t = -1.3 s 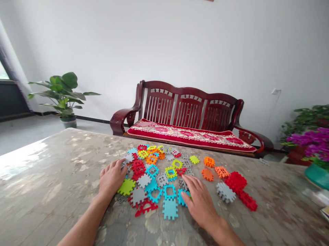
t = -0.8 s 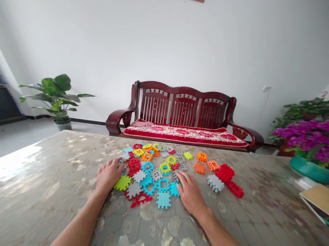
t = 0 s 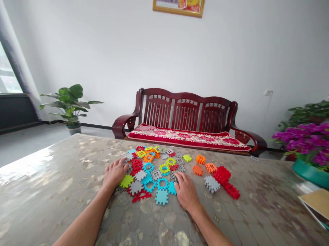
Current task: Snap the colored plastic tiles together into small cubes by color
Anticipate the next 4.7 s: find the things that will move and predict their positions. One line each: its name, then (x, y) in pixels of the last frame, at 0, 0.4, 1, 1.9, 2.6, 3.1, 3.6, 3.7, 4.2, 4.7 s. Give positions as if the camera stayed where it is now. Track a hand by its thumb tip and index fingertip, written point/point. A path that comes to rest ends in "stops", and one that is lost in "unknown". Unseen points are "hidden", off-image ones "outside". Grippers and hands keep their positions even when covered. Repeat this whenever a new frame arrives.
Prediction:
solid lime green tile: (181, 186) (181, 186) (181, 186) (183, 183) (186, 182) (188, 183) (188, 183) (188, 183) (190, 181) (188, 183)
solid bright blue tile: (172, 188) (172, 188) (172, 188) (173, 184) (177, 177) stops
right hand: (177, 183)/(173, 174) (177, 183)/(173, 173) (180, 186)/(174, 176) (184, 187)/(180, 179) (187, 188)/(186, 187) (189, 188)/(185, 178) (187, 186)/(187, 173) (186, 186)/(186, 174) (188, 183)/(189, 171) (189, 186)/(187, 176)

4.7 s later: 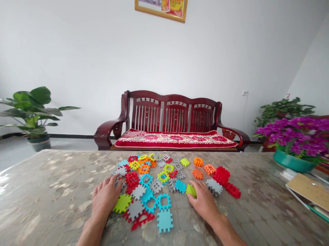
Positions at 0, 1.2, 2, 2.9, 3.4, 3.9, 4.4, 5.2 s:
solid lime green tile: (191, 191) hidden hidden (189, 166) (189, 166) (189, 166) (189, 166) hidden
lime tile with round hole: (169, 169) (169, 169) (169, 169) (168, 167) (167, 169) (164, 170) (163, 169) (177, 161)
right hand: (192, 194)/(188, 183) (187, 162)/(187, 153) (186, 167)/(182, 163) (169, 166)/(167, 161) (168, 173)/(166, 163) (165, 178)/(161, 165) (166, 174)/(164, 168) (177, 165)/(176, 159)

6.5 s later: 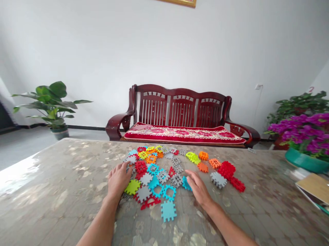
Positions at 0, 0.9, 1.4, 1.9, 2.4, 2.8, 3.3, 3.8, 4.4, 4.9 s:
solid bright blue tile: (187, 183) (190, 183) (191, 185) (193, 185) (193, 187) (196, 191) (199, 187) (195, 192) (188, 203) (188, 203)
gray window tile: hidden hidden hidden hidden hidden hidden hidden hidden (188, 176) (217, 170)
left hand: (131, 167)/(130, 163) (131, 171)/(131, 166) (132, 178)/(131, 171) (132, 178)/(132, 171) (132, 177)/(132, 171) (131, 178)/(132, 171) stops
right hand: (188, 177)/(185, 171) (189, 179)/(187, 172) (188, 187)/(188, 173) (190, 187)/(189, 176) (190, 187)/(188, 177) (195, 190)/(191, 176) (201, 188)/(194, 176) (181, 187)/(181, 173) (190, 181)/(188, 171) (219, 174)/(220, 165)

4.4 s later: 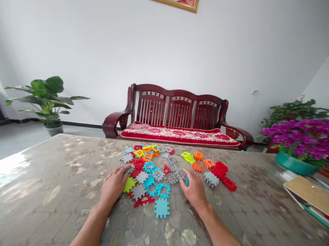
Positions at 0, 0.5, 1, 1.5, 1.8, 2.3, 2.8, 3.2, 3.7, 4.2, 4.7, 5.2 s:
gray lattice tile: (172, 179) (172, 179) (172, 179) (172, 179) (172, 179) (172, 179) (171, 178) (174, 177) (196, 177) stops
gray window tile: (182, 175) (211, 170) (206, 170) (185, 180) (192, 178) (194, 180) (195, 181) (195, 181) (195, 181) hidden hidden hidden
gray perforated tile: (173, 166) (173, 166) (173, 166) (173, 166) (173, 166) (173, 166) (173, 166) (173, 166) (173, 166) (173, 164) (175, 161) (171, 158)
right hand: (184, 180)/(183, 170) (212, 174)/(213, 165) (208, 176)/(208, 165) (189, 185)/(187, 171) (196, 182)/(194, 169) (177, 183)/(178, 173) (174, 184)/(174, 171) (176, 181)/(176, 169) (198, 178)/(198, 166) (176, 171)/(178, 161) (180, 167)/(179, 157) (172, 162)/(174, 155)

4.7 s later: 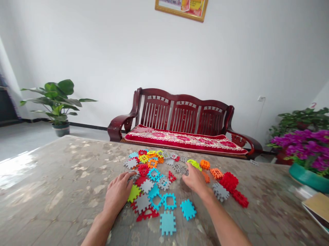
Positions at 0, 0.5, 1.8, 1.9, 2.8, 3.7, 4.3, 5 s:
solid bright blue tile: (188, 209) (188, 209) (188, 209) (192, 198) (194, 193) stops
gray perforated tile: (181, 169) (176, 165) (205, 186) stops
joined pale blue tile and blue square frame: (168, 214) (168, 214) (167, 208) (168, 198) (177, 180) (175, 181) (176, 188) (176, 204)
blue tile with heart hole: (156, 200) (156, 200) (156, 200) (160, 193) hidden (162, 181) stops
solid gray tile: (142, 203) (142, 203) (142, 203) (142, 203) (150, 191) stops
right hand: (186, 176)/(185, 165) (178, 170)/(180, 162) (160, 226)/(162, 195) (163, 210)/(164, 188) (150, 200)/(150, 185) (182, 183)/(176, 177) (179, 184)/(178, 185) (171, 189)/(169, 187)

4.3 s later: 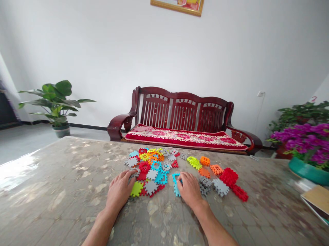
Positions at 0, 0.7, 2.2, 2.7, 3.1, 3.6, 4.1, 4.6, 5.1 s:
joined pale blue tile and blue square frame: (176, 184) (176, 200) (182, 208) stops
blue tile with heart hole: (162, 178) (162, 178) (172, 183) (178, 177) (171, 181) (169, 183) (174, 176) (181, 176) (177, 184)
lime window tile: hidden hidden hidden (169, 173) (162, 178) stops
right hand: (180, 180)/(179, 181) (172, 186)/(169, 184) (173, 187)/(171, 176) (179, 181)/(179, 168) (172, 185)/(172, 173) (169, 187)/(168, 179) (174, 179)/(175, 174) (180, 177)/(180, 173) (177, 186)/(175, 181)

